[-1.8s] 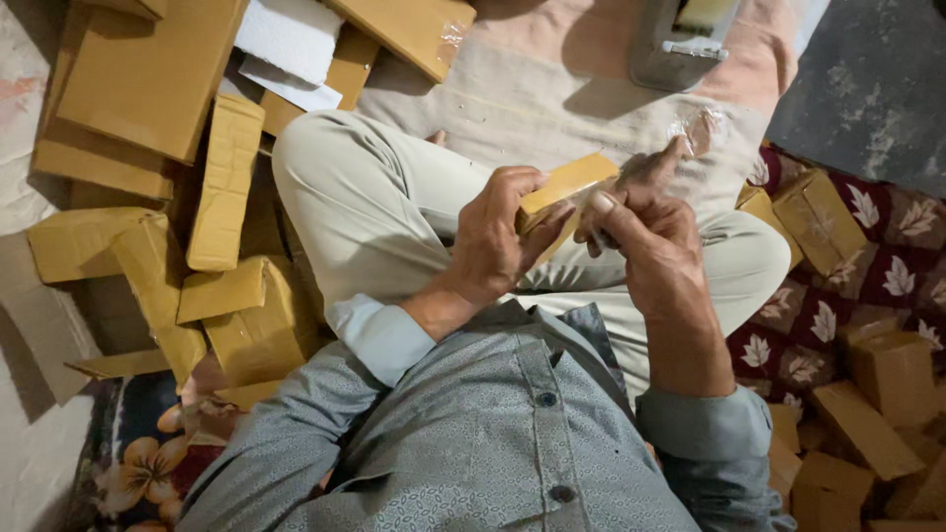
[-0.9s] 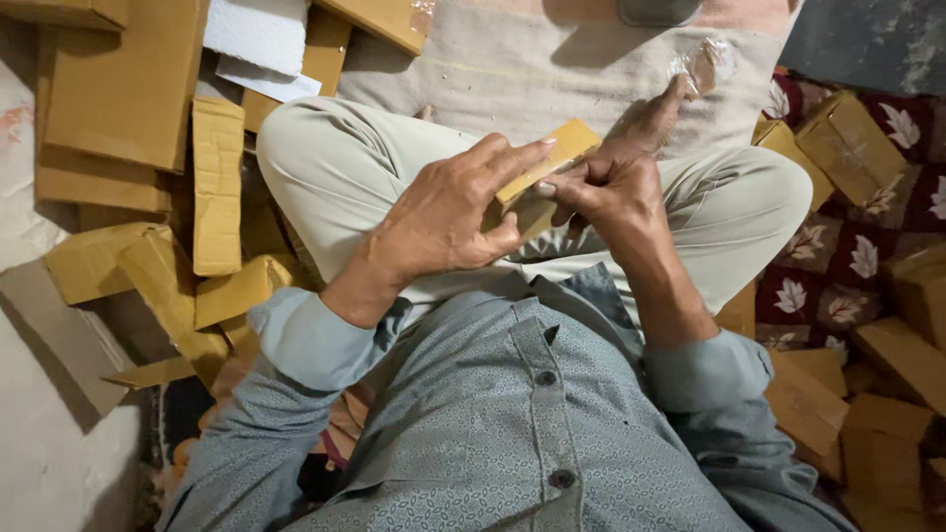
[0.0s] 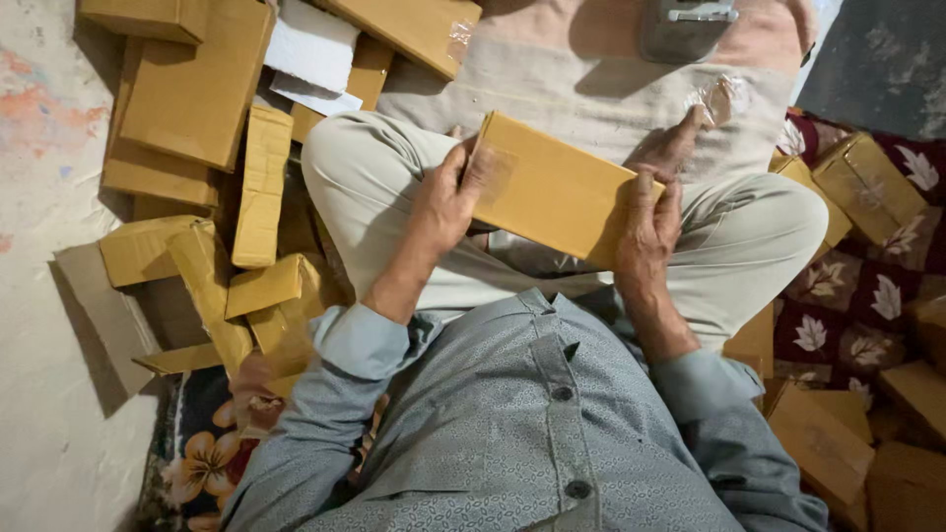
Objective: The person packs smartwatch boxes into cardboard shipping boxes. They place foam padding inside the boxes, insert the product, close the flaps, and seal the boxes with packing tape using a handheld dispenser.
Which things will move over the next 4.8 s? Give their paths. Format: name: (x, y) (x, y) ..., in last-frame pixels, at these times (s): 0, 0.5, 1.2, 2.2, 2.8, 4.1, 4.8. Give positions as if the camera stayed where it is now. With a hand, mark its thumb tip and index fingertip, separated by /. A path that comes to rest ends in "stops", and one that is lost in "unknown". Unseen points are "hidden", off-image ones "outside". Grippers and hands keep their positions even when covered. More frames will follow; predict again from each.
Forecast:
flat taped cardboard box: (562, 189) (549, 214) (551, 217) (874, 302) stops
open cardboard shipping box: hidden hidden outside outside (605, 27) outside outside
left hand: (488, 156)/(485, 130) (507, 155)/(479, 126) (500, 147)/(479, 130) outside (639, 147)/(637, 107) outside outside
right hand: (645, 180)/(638, 173) (624, 183)/(625, 185) (616, 211)/(619, 198) (844, 183)/(849, 174) (783, 179)/(790, 173) (763, 193)/(772, 177) (779, 201)/(782, 189)

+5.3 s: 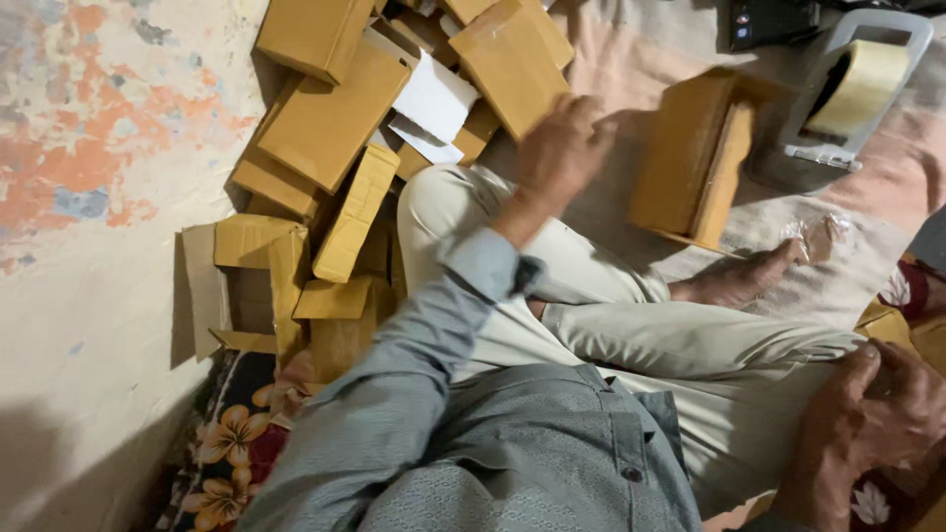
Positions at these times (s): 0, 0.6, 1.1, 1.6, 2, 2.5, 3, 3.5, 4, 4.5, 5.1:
open cardboard shipping box: (695, 160) (695, 160) (695, 160) (675, 165) (708, 210) (718, 204) (720, 200) (712, 198) (679, 157) (683, 161) (690, 170)
white foam sheet: (435, 98) (476, 99) (711, 242) (764, 142) (735, 121) (722, 140) (690, 213) (700, 220) (676, 160) (662, 150) (673, 162)
left hand: (608, 129)/(595, 103) (446, 137)/(445, 60) (687, 199)/(666, 209) (664, 205)/(647, 185) (651, 214)/(646, 214) (643, 214)/(649, 213) (638, 217)/(633, 219) (637, 215)/(631, 224) (624, 201)/(622, 196) (625, 201)/(620, 186) (628, 199)/(623, 170)
right hand: (861, 382)/(869, 369) (860, 380)/(870, 373) (678, 314)/(713, 294) (768, 196)/(729, 163) (740, 181)/(714, 162) (713, 200)/(732, 180) (717, 263)/(790, 239) (723, 256)/(760, 242) (688, 181)/(698, 203) (658, 192)/(686, 195) (649, 222)/(675, 206)

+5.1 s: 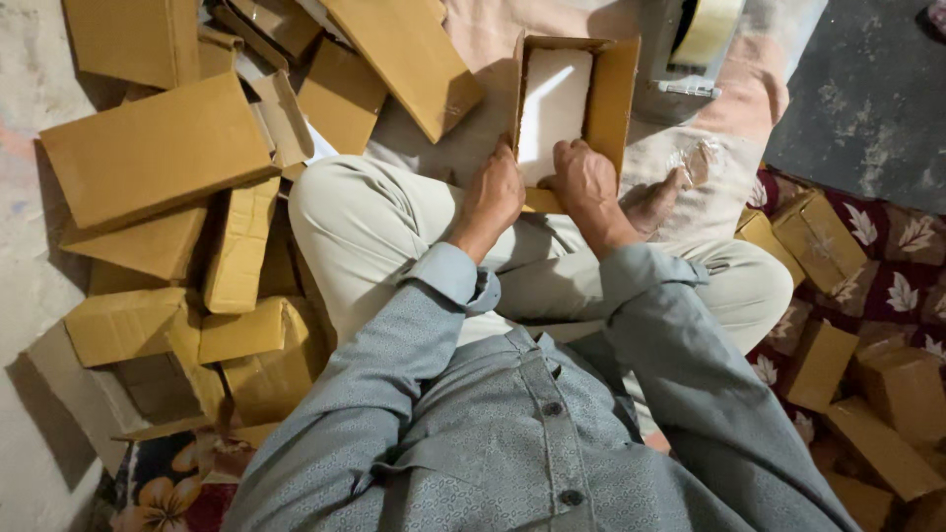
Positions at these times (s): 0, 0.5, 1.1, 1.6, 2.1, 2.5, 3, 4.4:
open cardboard shipping box: (571, 121) (580, 120) (569, 124) (418, 26) outside outside stops
white foam sheet: (553, 112) (570, 108) (564, 111) (434, 19) outside outside stops
left hand: (518, 165)/(507, 135) (519, 160)/(514, 139) (515, 158)/(509, 147) (341, 80)/(336, 81) outside outside outside outside
right hand: (542, 183)/(563, 162) (541, 158)/(543, 102) (530, 172)/(526, 118) (635, 180)/(633, 159) (565, 178)/(563, 169) (550, 192)/(549, 182) (541, 195)/(545, 183) (563, 169)/(566, 162)

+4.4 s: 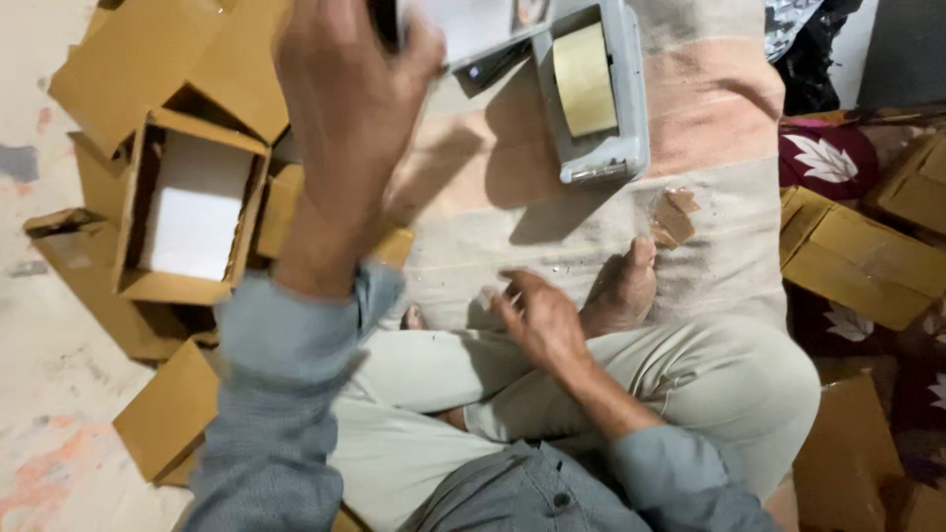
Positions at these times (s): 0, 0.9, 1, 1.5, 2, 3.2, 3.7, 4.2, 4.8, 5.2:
black smartwatch box lid: (396, 21) (469, 245) (466, 259) (469, 256) (465, 269) (413, 309) (450, 284) stops
white smartwatch tray with orange strap: (473, 22) (494, 241) (488, 251) (476, 247) (484, 260) (496, 275) (559, 239) (533, 303) (510, 302) (463, 241)
left hand: (409, 30)/(376, 6) (468, 265)/(480, 225) (454, 271)/(473, 252) (432, 285)/(460, 271) (467, 300)/(465, 284) (424, 328)/(408, 256) (462, 281)/(424, 255) (483, 335)/(483, 297) (449, 319)/(458, 322) (409, 277)/(427, 285)
right hand: (497, 297)/(507, 275) (528, 264)/(525, 229) (507, 280)/(518, 226) (532, 260)/(519, 237) (498, 278)/(510, 244) (539, 275)/(507, 256) (586, 253)/(569, 222) (536, 258)/(578, 220) (502, 259)/(589, 192) (467, 311)/(502, 233)

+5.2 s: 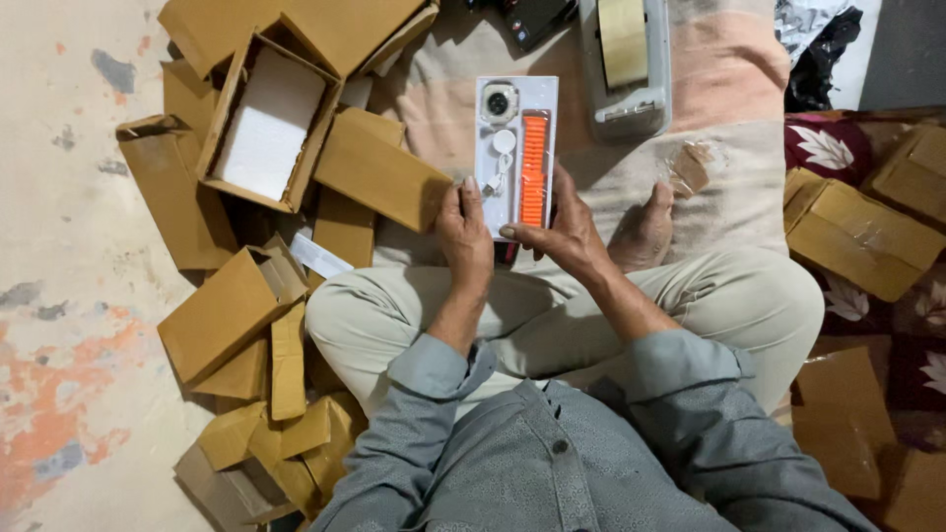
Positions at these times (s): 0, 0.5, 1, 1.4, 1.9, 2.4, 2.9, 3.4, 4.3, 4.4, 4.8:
black smartwatch box lid: (507, 248) (507, 248) (496, 194) (489, 200) (514, 206) (516, 225) (474, 234) (490, 231) (499, 225) stops
white smartwatch tray with orange strap: (516, 160) (554, 146) (580, 132) (634, 108) (607, 113) (577, 121) (572, 76) (565, 69) stops
left hand: (470, 181)/(482, 197) (420, 138)/(433, 142) (527, 222)/(463, 155) (509, 224)/(493, 219) (514, 224)/(513, 212) (518, 253)/(512, 200) (500, 264)/(493, 179) (496, 262)/(503, 183) stops
right hand: (515, 226)/(549, 165) (574, 171)/(573, 165) (599, 155)/(595, 149) (648, 136)/(658, 113) (619, 153)/(630, 133) (615, 143)/(599, 138) (605, 114)/(590, 98) (597, 106)/(582, 94) (590, 107)/(574, 98) stops

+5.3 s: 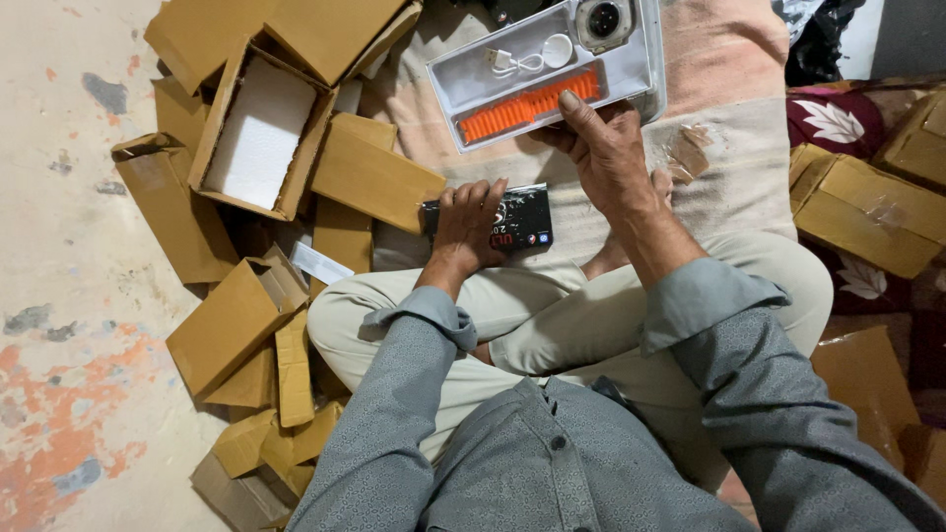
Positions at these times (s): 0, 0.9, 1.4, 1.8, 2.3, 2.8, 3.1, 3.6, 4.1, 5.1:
open cardboard shipping box: (262, 130) (262, 130) (262, 130) (262, 130) (262, 130) (262, 130) (262, 130) (262, 130) (277, 142) (494, 135)
white foam sheet: (260, 133) (260, 133) (260, 133) (260, 133) (260, 133) (260, 133) (260, 133) (260, 133) (277, 139) (480, 123)
black smartwatch box lid: (488, 219) (491, 207) (498, 63) (534, 65) (525, 82) (539, 87) (533, 105) (481, 85) (559, 45) (513, 156)
white smartwatch tray with orange strap: (540, 68) (603, 33) (592, 43) (560, 102) (550, 90) (580, 70) hidden hidden hidden hidden
left hand: (503, 261)/(503, 181) (505, 245)/(487, 162) (521, 135)/(459, 13) (543, 143)/(509, 9) (535, 162)/(504, 4) (544, 159)/(512, 28) (551, 159)/(515, 28) (537, 52)/(393, 7) (221, 115)/(221, 115) (455, 154)/(456, 150)
right hand: (572, 100)/(554, 96) (625, 66)/(618, 55) (600, 67)/(587, 59) (555, 103)/(547, 101) (546, 171)/(546, 150) (618, 97)/(538, 84) (581, 92)/(530, 81) (503, 165)/(505, 143) (561, 99)/(550, 95) (543, 144)/(534, 156)

